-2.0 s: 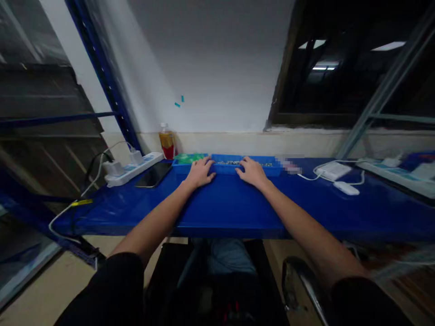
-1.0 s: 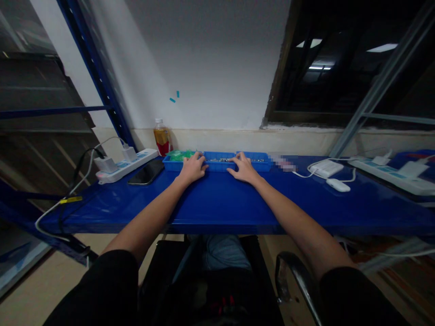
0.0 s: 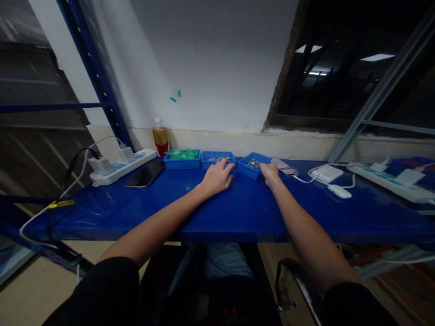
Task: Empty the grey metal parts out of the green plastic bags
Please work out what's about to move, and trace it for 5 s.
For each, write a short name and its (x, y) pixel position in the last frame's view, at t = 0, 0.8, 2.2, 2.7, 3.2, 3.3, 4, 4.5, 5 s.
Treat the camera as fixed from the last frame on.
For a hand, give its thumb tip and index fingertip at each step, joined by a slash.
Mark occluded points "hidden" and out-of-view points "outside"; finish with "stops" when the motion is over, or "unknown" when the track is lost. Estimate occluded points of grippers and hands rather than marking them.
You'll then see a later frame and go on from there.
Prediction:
blue plastic tray: (254, 166) (240, 172) (238, 167) (230, 164) (238, 161) (244, 165) (264, 163) (257, 157) (251, 155)
pile of small silver screws: (254, 164) (236, 169) hidden hidden (233, 179) stops
right hand: (261, 164)/(262, 165) (262, 159)/(274, 156) (235, 159)/(236, 155) (223, 163)/(224, 161) (237, 161)/(236, 158) (244, 156)/(244, 154) (266, 154)/(266, 155) (237, 150)/(238, 149) (230, 159)/(231, 150)

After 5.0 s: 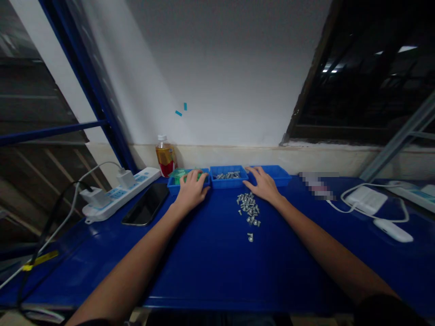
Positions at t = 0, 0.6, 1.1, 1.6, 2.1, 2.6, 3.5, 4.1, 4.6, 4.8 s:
blue plastic tray: (228, 177) (231, 179) (226, 182) (208, 190) (220, 191) (223, 192) (234, 167) (239, 177) stops
blue plastic tray: (184, 180) (184, 180) (184, 180) (184, 180) (184, 180) (184, 180) (184, 180) (184, 180) (190, 181) (194, 174)
pile of grey metal cylinders: (228, 175) (232, 178) (227, 182) (209, 191) hidden hidden (245, 233) stops
pile of green plastic bags: (182, 176) (182, 176) (182, 176) (182, 176) (182, 176) (182, 176) (182, 176) (182, 176) (192, 176) (195, 173)
left hand: (208, 188)/(210, 178) (226, 188)/(218, 176) (204, 175)/(204, 173) (191, 183)/(186, 176) (220, 207)/(211, 198) (232, 212)/(225, 198) (222, 151)/(219, 152) (220, 150)/(210, 149) (176, 166)/(175, 166) (181, 172)/(181, 173)
right hand: (246, 183)/(247, 171) (246, 191)/(247, 187) (248, 193)/(246, 192) (219, 198)/(226, 188) (220, 185)/(224, 183) (227, 186)/(228, 185) (261, 184)/(261, 177) (259, 181)/(259, 171) (261, 181)/(263, 171) (257, 184)/(258, 177)

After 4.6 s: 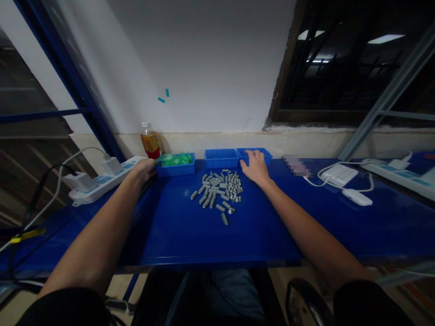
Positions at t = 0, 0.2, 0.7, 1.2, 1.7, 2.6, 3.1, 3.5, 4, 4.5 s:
blue plastic tray: (175, 165) (177, 156) (182, 158) (179, 162) (172, 160) (181, 158) (185, 164) stops
pile of green plastic bags: (176, 159) (177, 154) (203, 185) (204, 211) stops
left hand: (160, 150)/(159, 152) (164, 155)/(165, 156) (178, 167)/(176, 163) (162, 154)/(157, 153) (172, 171)/(172, 164) (195, 165)/(190, 153) (211, 163)/(209, 155) (214, 171)/(211, 163) (206, 178)/(206, 175) (214, 191)/(211, 186)
right hand: (242, 162)/(244, 153) (238, 165)/(240, 158) (221, 175)/(225, 169) (213, 169)/(214, 165) (185, 169)/(190, 161) (234, 162)/(238, 153) (232, 163)/(236, 161) (238, 172)/(240, 169) (233, 171)/(234, 171) (228, 177)/(229, 176)

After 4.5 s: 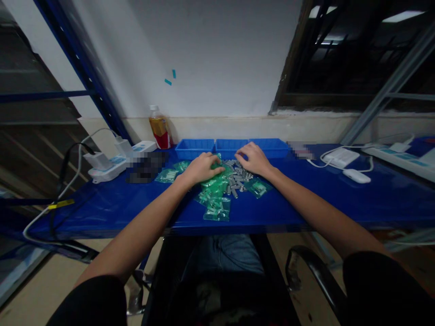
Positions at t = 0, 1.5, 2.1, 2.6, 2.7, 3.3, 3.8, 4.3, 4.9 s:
small green plastic bag: hidden (208, 161) (212, 154) (200, 130) (200, 134) hidden hidden hidden hidden
small green plastic bag: hidden hidden hidden hidden hidden (212, 149) (215, 153) (221, 148) (198, 138)
left hand: (223, 170)/(219, 166) (206, 155)/(209, 154) (200, 139)/(207, 152) (195, 136)/(196, 132) (197, 138)/(198, 133) (210, 151)/(208, 152) (210, 142)/(214, 155) (220, 159)/(221, 156) (195, 140)/(194, 135)
right hand: (235, 157)/(236, 157) (202, 175)/(208, 172) (221, 150)/(219, 149) (216, 153)/(215, 149) (220, 150)/(220, 146) (219, 146)/(218, 157) (224, 153)/(214, 149) (227, 143)/(222, 147) (220, 150)/(215, 145)

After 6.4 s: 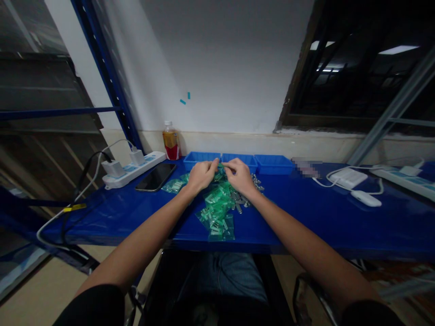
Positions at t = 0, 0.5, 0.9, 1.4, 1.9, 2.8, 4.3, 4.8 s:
small green plastic bag: (221, 168) (223, 167) (229, 162) (219, 167) (220, 168) (216, 170) stops
left hand: (217, 162)/(216, 174) (216, 164)/(219, 163) (224, 170)/(225, 169) (215, 162)/(213, 171) (212, 170)/(214, 171) (204, 178)/(209, 178) (211, 175)/(207, 181) (208, 173)/(208, 175)

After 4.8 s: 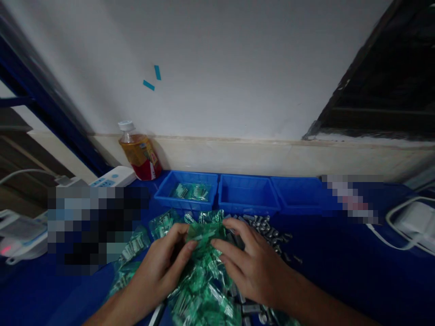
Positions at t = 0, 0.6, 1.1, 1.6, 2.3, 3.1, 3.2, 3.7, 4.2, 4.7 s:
small green plastic bag: (205, 235) (209, 244) (214, 235) (231, 230) (221, 227) (214, 220) (232, 224) (223, 221) (194, 201) (197, 205)
left hand: (194, 244)/(194, 246) (195, 255)/(200, 253) (197, 250)/(204, 253) (232, 215)/(229, 222) (217, 227)/(226, 223) (214, 225)/(211, 219) (220, 236)/(219, 228) (214, 225)/(216, 225) (185, 198)/(185, 196) (191, 202)/(191, 193)
right hand: (229, 257)/(214, 241) (221, 259)/(218, 245) (221, 243)/(220, 229) (251, 240)/(235, 233) (226, 218)/(228, 220) (226, 244)/(216, 237) (230, 237)/(222, 230) (235, 231)/(222, 221) (213, 240)/(213, 229) (216, 256)/(208, 240)

